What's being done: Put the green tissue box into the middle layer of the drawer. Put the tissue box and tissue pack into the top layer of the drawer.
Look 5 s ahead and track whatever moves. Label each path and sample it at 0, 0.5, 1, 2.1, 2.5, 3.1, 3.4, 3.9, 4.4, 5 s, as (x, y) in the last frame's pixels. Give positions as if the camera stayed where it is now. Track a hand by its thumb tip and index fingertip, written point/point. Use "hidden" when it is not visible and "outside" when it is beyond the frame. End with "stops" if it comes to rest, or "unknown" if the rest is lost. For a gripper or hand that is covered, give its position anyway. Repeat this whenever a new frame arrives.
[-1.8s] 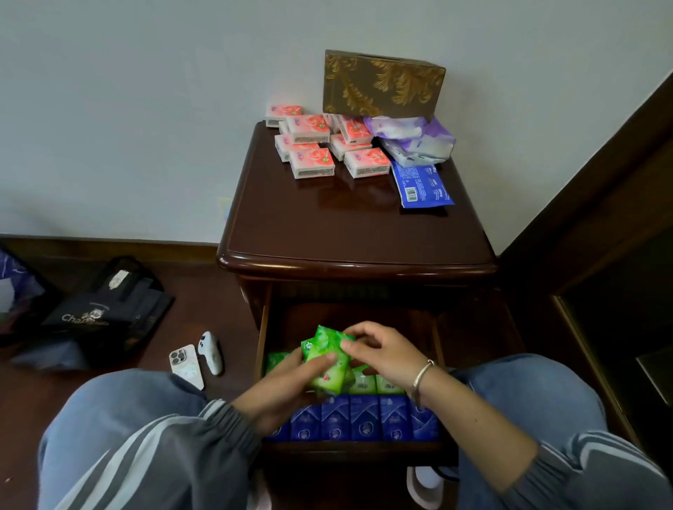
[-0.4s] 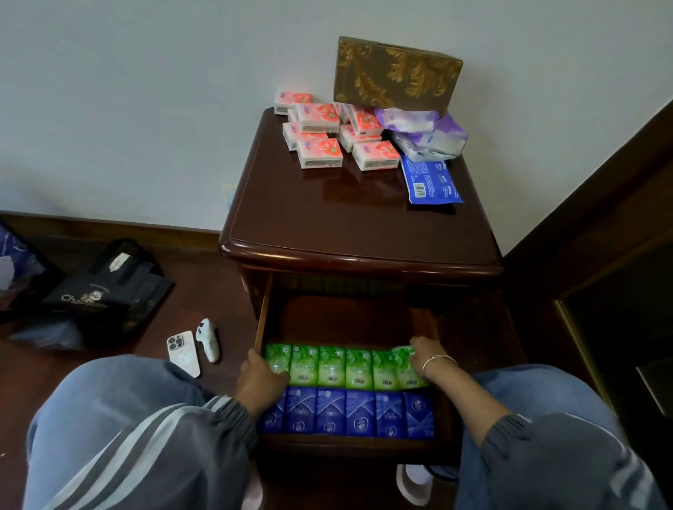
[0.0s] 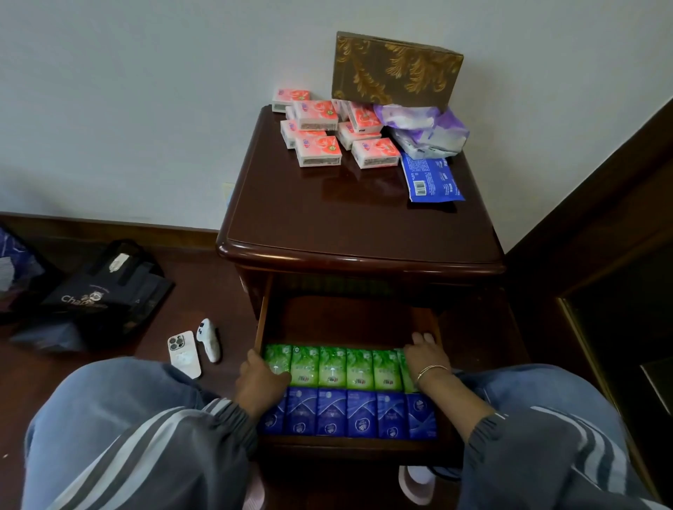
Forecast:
pair of pink tissue packs: (310, 121) (310, 121) (310, 121) (319, 119) (317, 147) (299, 180) (295, 181) (295, 182) (294, 184) (275, 172)
pink tissue pack: (318, 150) (318, 150) (318, 150) (320, 160) (322, 188) (327, 225) (326, 225) (327, 220) (321, 218) (306, 198)
pink tissue pack: (374, 152) (374, 152) (374, 152) (374, 152) (374, 152) (374, 152) (373, 150) (360, 192) (367, 200) (379, 205)
left hand: (286, 373)/(256, 355) (283, 375)/(262, 360) (254, 346)/(243, 331) (344, 149)/(326, 101) (343, 180)/(330, 140) (339, 215)/(308, 174) (335, 210)/(307, 175) (343, 237)/(306, 171) (336, 229)/(298, 172) (317, 212)/(274, 168)
right hand: (417, 358)/(408, 346) (408, 360)/(401, 353) (407, 333)/(396, 312) (427, 221)/(457, 197) (434, 222)/(457, 204) (407, 190)/(408, 173) (370, 174)/(365, 148) (371, 209)/(361, 192) (384, 221)/(360, 193) (399, 128)/(402, 93)

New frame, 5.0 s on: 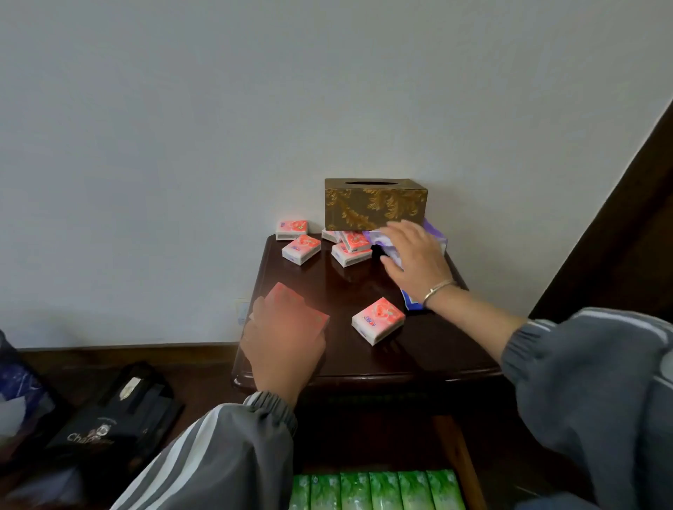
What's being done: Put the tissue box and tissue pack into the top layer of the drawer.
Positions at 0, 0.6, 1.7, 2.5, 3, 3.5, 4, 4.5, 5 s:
gold patterned tissue box: (374, 204) (374, 203) (230, 298) (248, 385) outside (275, 507) outside (354, 481) (336, 454)
slim purple wipes pack: (376, 239) (376, 239) (384, 231) (478, 326) (439, 500) (412, 435) stops
pair of pink tissue packs: (282, 302) (290, 291) hidden hidden (286, 299) stops
left hand: (322, 332)/(281, 298) (331, 327)/(291, 281) (171, 285)/(186, 291) (162, 373)/(198, 383) (240, 489)/(239, 502) (229, 482)/(232, 489) (267, 492)/(270, 497) (328, 506)/(301, 471) (294, 509)/(288, 442)
right hand: (383, 255)/(381, 228) (374, 222)/(376, 191) (379, 248)/(397, 232) (543, 343)/(540, 330) outside (431, 466)/(432, 467) (373, 495)/(371, 504) (388, 472)/(401, 487) (386, 433)/(390, 448)

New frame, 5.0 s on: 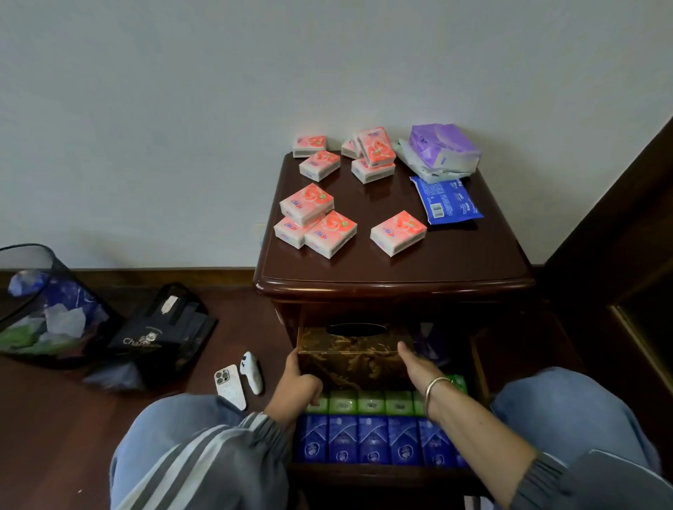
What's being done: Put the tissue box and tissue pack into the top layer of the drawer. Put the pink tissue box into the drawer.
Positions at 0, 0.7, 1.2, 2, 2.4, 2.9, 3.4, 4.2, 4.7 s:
wooden drawer: (394, 310) (394, 310) (394, 310) (394, 310) (390, 311) (396, 335) (396, 355) (399, 371) (399, 371)
left hand: (315, 395)/(309, 345) (308, 380)/(309, 342) (306, 377)/(301, 337) (312, 389)/(310, 354) (295, 335)/(284, 283) (244, 371)/(261, 358) (370, 407)/(369, 387) (296, 316)/(287, 290) (317, 204)/(285, 176)
right hand: (401, 340)/(405, 355) (391, 359)/(396, 339) (398, 369)/(400, 339) (404, 386)/(404, 352) (481, 325)/(507, 296) (558, 371)/(540, 343) (432, 434)/(431, 384) (456, 310)/(455, 279) (386, 260)/(394, 235)

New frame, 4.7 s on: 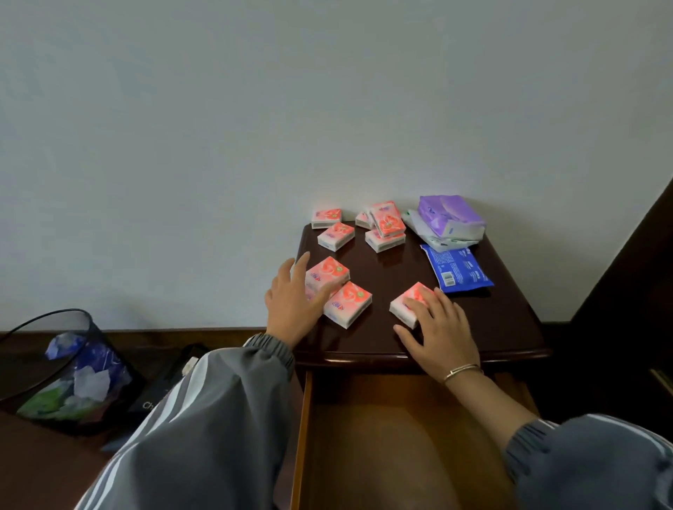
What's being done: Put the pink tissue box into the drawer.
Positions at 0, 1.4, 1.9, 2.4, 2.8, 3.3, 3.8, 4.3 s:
pair of pink tissue packs: (326, 277) (304, 299) (306, 298) (341, 426) (363, 465) (345, 499) (327, 505) (325, 509)
pink tissue pack: (348, 303) (348, 303) (344, 318) (399, 460) (418, 496) outside hidden hidden
pink tissue pack: (411, 303) (348, 288) (341, 299) (412, 447) (428, 485) (418, 490) (364, 503) (364, 507)
left hand: (334, 278)/(305, 252) (316, 294)/(283, 295) (314, 310)/(285, 292) (354, 441)/(321, 388) (392, 490)/(339, 419) (367, 474)/(356, 462) (325, 480)/(328, 468) (329, 480)/(348, 452)
right hand: (400, 328)/(407, 303) (344, 304)/(341, 270) (334, 321)/(337, 288) (394, 483)/(396, 424) outside/(407, 444) (424, 487)/(416, 467) (370, 503)/(371, 470) (374, 476)/(373, 438)

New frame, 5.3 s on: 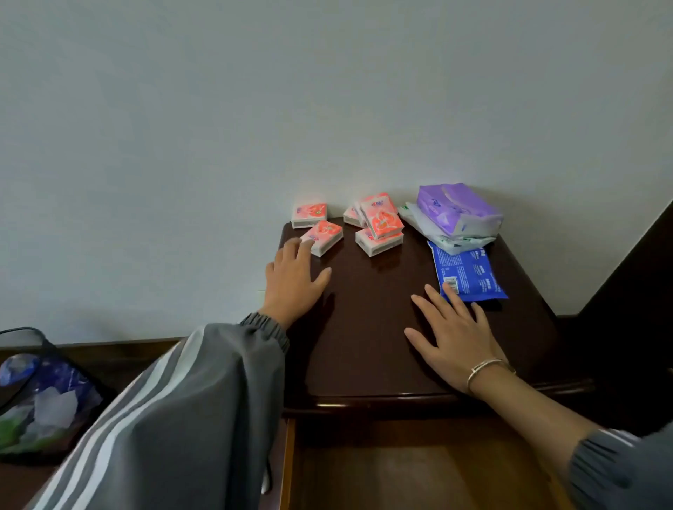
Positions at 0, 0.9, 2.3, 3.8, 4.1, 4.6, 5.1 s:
pair of pink tissue packs: (317, 228) (322, 245) (322, 269) (374, 436) outside outside outside
pair of pink tissue packs: (380, 224) (380, 224) (375, 224) (546, 443) (576, 463) (563, 454) (555, 450)
left hand: (326, 269)/(311, 243) (341, 263)/(316, 239) (346, 281)/(311, 249) (418, 461)/(340, 380) outside/(435, 448) outside/(432, 485) outside/(456, 487)
right hand: (408, 326)/(413, 291) (407, 326)/(412, 291) (365, 233)/(388, 209) (512, 470)/(541, 440) (543, 480)/(576, 462) (535, 470)/(569, 452) (524, 462)/(565, 446)

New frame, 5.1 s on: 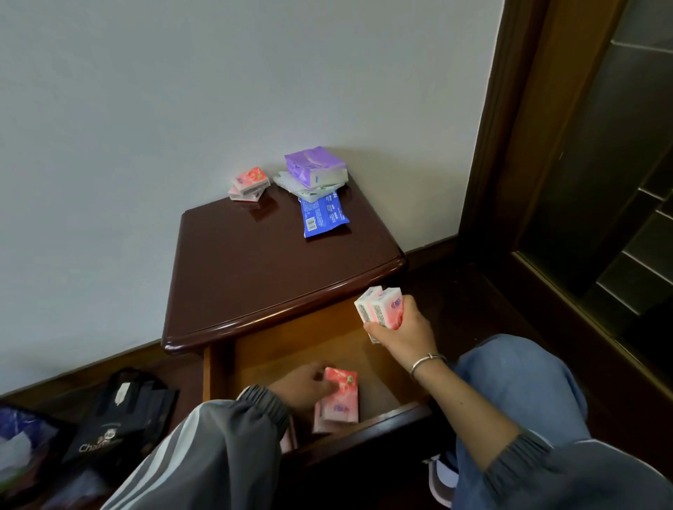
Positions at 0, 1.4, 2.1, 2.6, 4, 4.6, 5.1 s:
pair of pink tissue packs: (338, 399) (310, 426) (307, 416) (307, 416) (307, 416) (307, 416) hidden
pair of pink tissue packs: (380, 309) (374, 311) (305, 357) (273, 373) (244, 393) stops
left hand: (339, 381)/(335, 362) (333, 405)/(337, 398) (217, 395)/(207, 381) (208, 395)/(209, 383) (196, 395)/(205, 385) (150, 285)/(152, 277) (237, 182)/(216, 189)
right hand: (362, 323)/(387, 305) (358, 328)/(382, 309) (296, 388)/(301, 350) (275, 402)/(258, 352) (245, 371)/(246, 361) (301, 267)/(305, 243) (299, 268)/(303, 245)

